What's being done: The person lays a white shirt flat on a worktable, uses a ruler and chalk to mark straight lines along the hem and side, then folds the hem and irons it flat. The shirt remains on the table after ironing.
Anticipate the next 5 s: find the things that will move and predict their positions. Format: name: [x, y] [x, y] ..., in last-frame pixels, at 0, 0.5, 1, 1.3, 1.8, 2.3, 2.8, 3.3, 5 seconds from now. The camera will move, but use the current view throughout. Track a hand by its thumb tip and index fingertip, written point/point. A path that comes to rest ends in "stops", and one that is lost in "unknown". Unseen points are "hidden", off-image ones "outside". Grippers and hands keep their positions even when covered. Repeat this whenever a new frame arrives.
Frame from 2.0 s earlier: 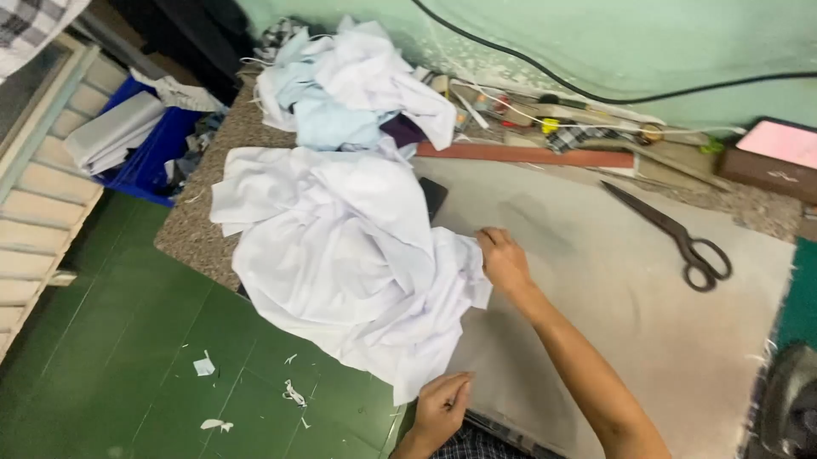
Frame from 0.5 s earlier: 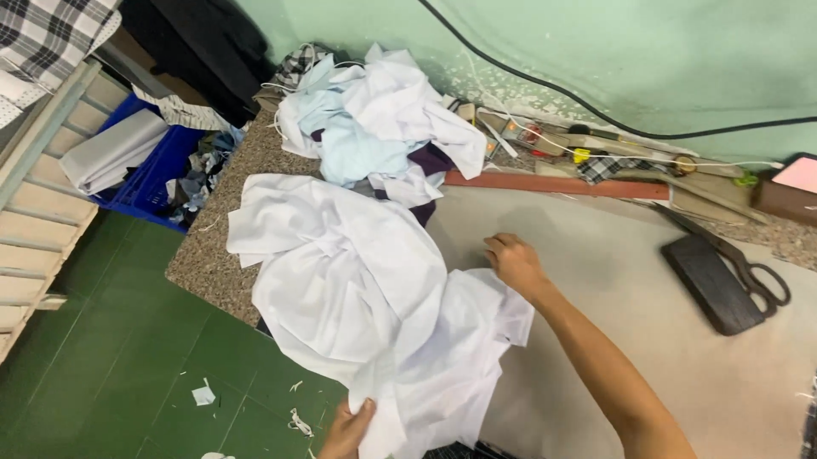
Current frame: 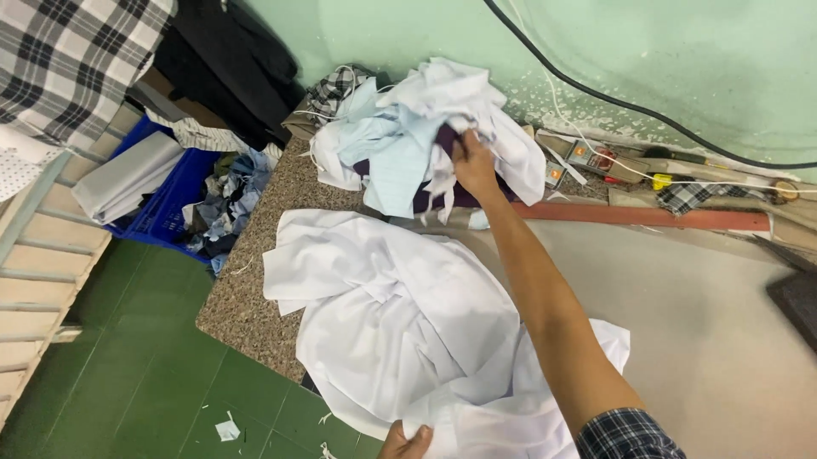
white shirt: [421, 338] [414, 326] [423, 331] [423, 331] [423, 331] [423, 331] [423, 331] [398, 321] [636, 150]
pile of blue, white and purple fabric: [421, 140] [441, 152] [433, 139] [407, 109] [396, 95] [404, 90] [426, 178] stops
left hand: [428, 425]/[441, 414] [519, 399]/[517, 399] [437, 222]/[426, 156] [402, 146]/[418, 121] [413, 159]/[410, 124] [399, 151]/[413, 111] [401, 198]/[396, 161] outside/[546, 408] unknown
right hand: [458, 144]/[458, 144] [573, 434]/[539, 334] [481, 241]/[517, 185] [465, 151]/[471, 125] [474, 152]/[472, 125] [470, 146]/[471, 146] [539, 202]/[543, 170] [570, 402]/[565, 381] outside

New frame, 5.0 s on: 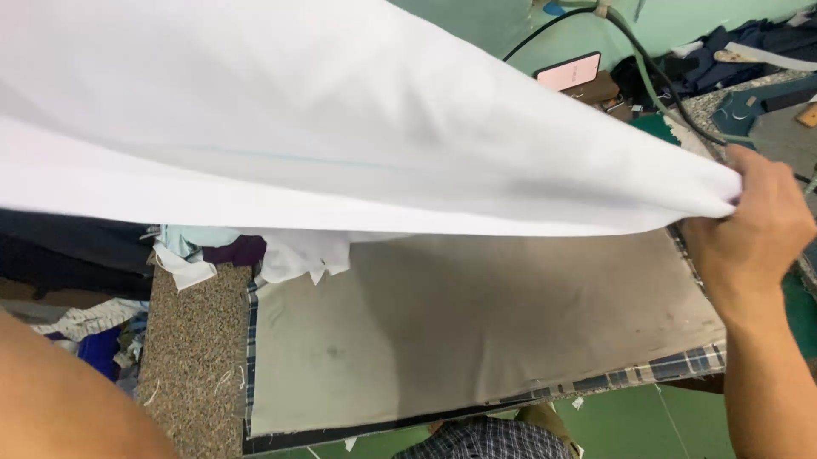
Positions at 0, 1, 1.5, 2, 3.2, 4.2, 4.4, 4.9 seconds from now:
white shirt: [357, 140] [434, 215] [443, 229] [443, 238] [443, 245] [432, 253] stops
right hand: [714, 191]/[726, 151] [663, 215]/[663, 212] [645, 266]/[631, 246] [534, 314]/[535, 296] [574, 297]/[590, 281] [602, 319]/[628, 291] [502, 339]/[508, 308] [687, 294]/[717, 282]

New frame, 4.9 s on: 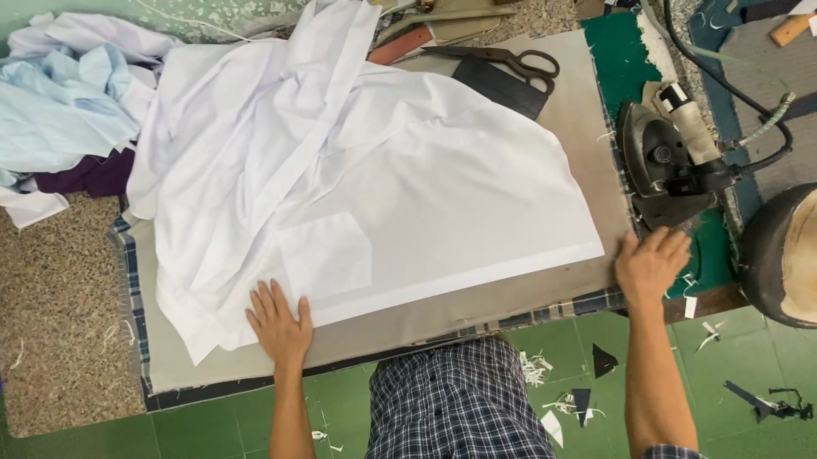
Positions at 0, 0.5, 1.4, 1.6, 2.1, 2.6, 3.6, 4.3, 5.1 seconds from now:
brown wooden ruler: [400, 46] [400, 46] [400, 46] [400, 46] [400, 46] [400, 46] [400, 46] [393, 49] [428, 47]
left hand: [304, 300]/[273, 282] [399, 276]/[375, 252] [397, 276]/[372, 251] [396, 276]/[371, 252] [402, 279]/[379, 253] [215, 332]/[193, 312] [383, 293]/[360, 265] [432, 254]/[392, 242] [430, 255]/[392, 246]
right hand: [620, 233]/[651, 222] [465, 260]/[466, 229] [573, 219]/[596, 195] [478, 266]/[479, 235] [508, 216]/[522, 191] [408, 265]/[409, 240] [637, 242]/[658, 226] [396, 61]/[378, 56] [475, 30]/[459, 25]

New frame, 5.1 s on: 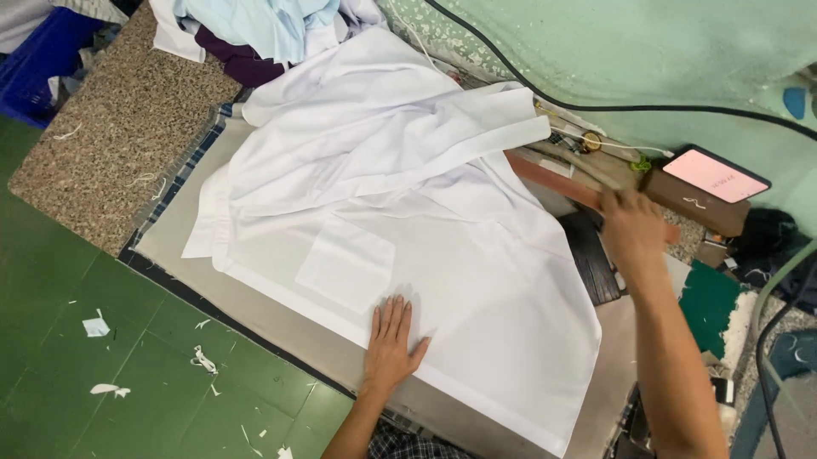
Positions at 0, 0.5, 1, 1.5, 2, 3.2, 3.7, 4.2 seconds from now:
brown wooden ruler: [568, 186] [477, 312] [351, 307] [360, 330] [143, 457] [191, 319] [325, 383] [437, 401]
blue tailor's chalk: [794, 102] [794, 102] [803, 98] [732, 184] [436, 367] [324, 334] outside outside
left hand: [431, 337]/[410, 304] [556, 340]/[556, 331] [348, 343]/[336, 348] [361, 359]/[357, 357] [149, 456]/[169, 447] [193, 337]/[187, 309] [321, 396]/[332, 362] [434, 419]/[437, 380]
right hand: [616, 210]/[607, 194] [621, 376]/[611, 347] [752, 132]/outside [729, 180]/[730, 184] [443, 357]/[449, 359] [333, 343]/[337, 325] outside/[456, 444] outside

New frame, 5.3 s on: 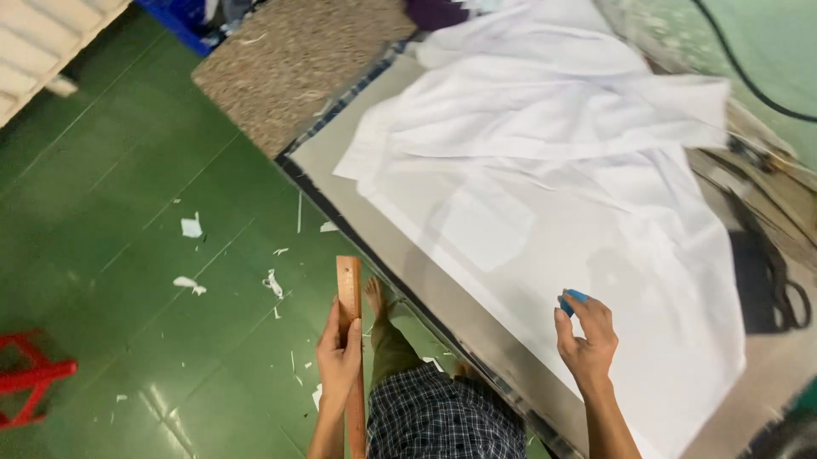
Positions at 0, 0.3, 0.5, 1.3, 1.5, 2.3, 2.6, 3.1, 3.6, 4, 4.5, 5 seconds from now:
brown wooden ruler: [352, 351] [298, 253] [269, 220] [297, 266] [297, 268] [295, 268] [295, 267] [308, 198] [319, 210] [329, 224] [331, 224] [288, 218]
blue tailor's chalk: [573, 298] [441, 231] [395, 187] [372, 176] [363, 179] [355, 182] [357, 183] [392, 178] [370, 186] [367, 182] [367, 184] [390, 178]
left hand: [358, 324]/[338, 299] [304, 260]/[289, 241] [296, 208]/[287, 185] [335, 235]/[330, 216] [335, 236]/[331, 217] [335, 235]/[332, 218] [335, 235]/[332, 217] [323, 194]/[317, 172] [333, 211]/[325, 188] [340, 223]/[335, 207] [342, 223]/[338, 211] [295, 216]/[283, 193]
right hand: [562, 310]/[566, 301] [437, 242]/[435, 236] [394, 197]/[401, 173] [373, 180]/[369, 168] [365, 182]/[361, 175] [362, 185]/[357, 181] [368, 187]/[359, 185] [391, 182]/[396, 178] [370, 192]/[374, 180] [369, 188]/[371, 176] [368, 189]/[370, 178] [389, 186]/[398, 171]

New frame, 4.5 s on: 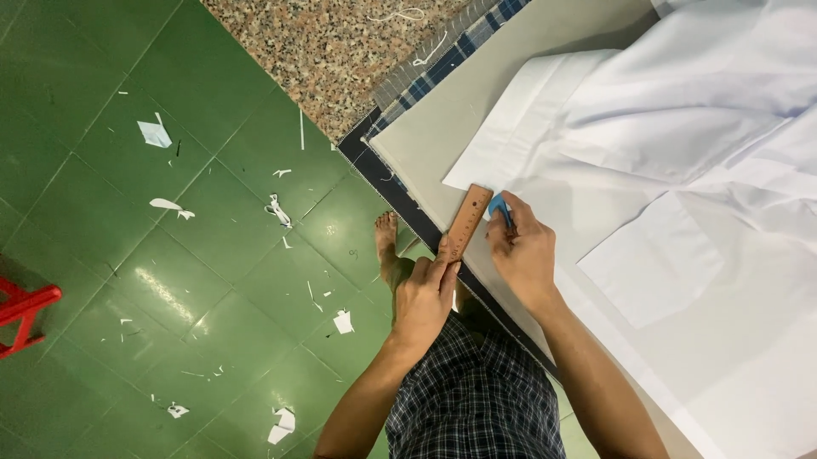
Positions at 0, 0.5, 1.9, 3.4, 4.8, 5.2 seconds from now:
brown wooden ruler: [440, 265] [389, 273] [440, 138] [433, 133] [429, 132] [484, 148]
blue tailor's chalk: [499, 207] [554, 219] [602, 305] [532, 273] [535, 262] [556, 347]
left hand: [458, 265]/[450, 245] [395, 263]/[379, 234] [472, 197]/[495, 194] [469, 196]/[491, 191] [466, 197]/[485, 190] [506, 181]/[547, 159]
right hand: [501, 218]/[504, 197] [553, 235]/[569, 209] [604, 308]/[593, 301] [522, 278]/[541, 274] [528, 275]/[540, 266] [546, 352]/[568, 354]

